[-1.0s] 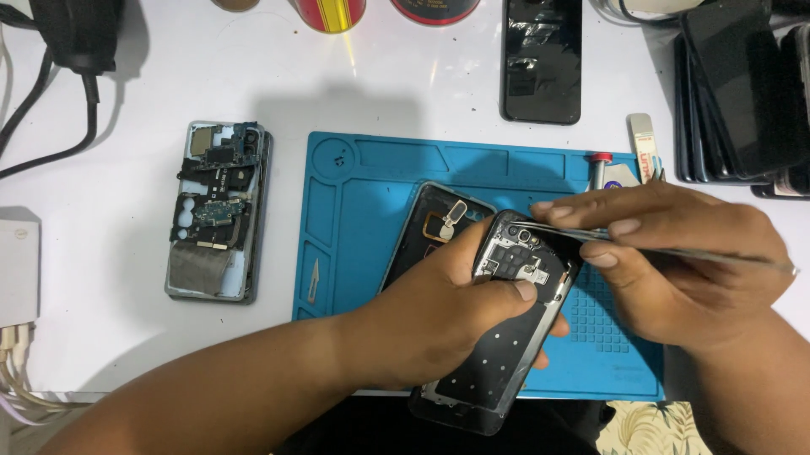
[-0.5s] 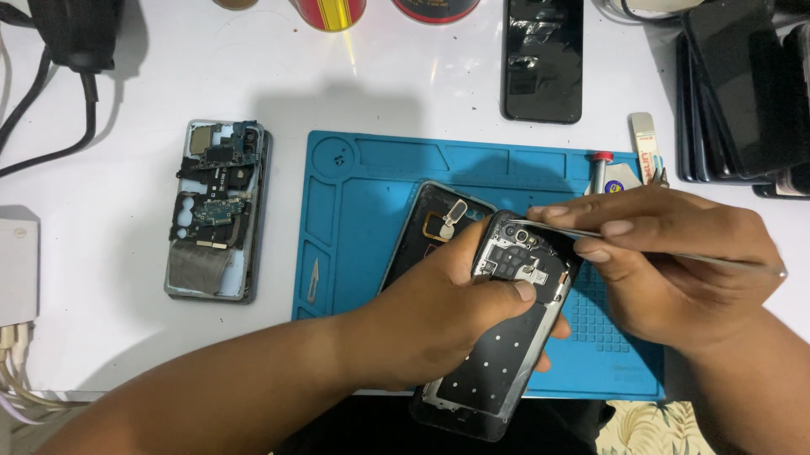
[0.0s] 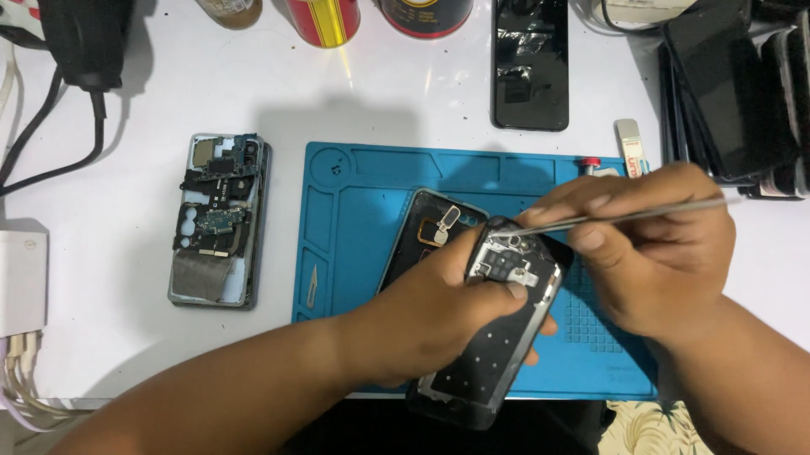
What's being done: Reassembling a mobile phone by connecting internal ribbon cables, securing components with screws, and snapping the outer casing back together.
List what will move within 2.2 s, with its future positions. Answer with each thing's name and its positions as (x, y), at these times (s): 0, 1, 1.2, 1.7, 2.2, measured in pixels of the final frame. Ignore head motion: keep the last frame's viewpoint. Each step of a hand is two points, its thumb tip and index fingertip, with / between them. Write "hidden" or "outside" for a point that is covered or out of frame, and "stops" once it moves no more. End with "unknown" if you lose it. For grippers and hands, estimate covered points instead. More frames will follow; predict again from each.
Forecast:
opened black phone body: (487, 326) (488, 351) (487, 344) stops
metal tweezers: (614, 217) (539, 268) (561, 238) (543, 251) (546, 246)
left hand: (527, 285)/(535, 261) (530, 310)/(545, 286) (523, 304)/(541, 279) (519, 317)/(545, 293) (517, 312)/(543, 286)
right hand: (580, 232)/(603, 209) (531, 244)/(508, 254) (536, 232)/(509, 229) (532, 247)/(503, 260) (517, 247)/(500, 254)

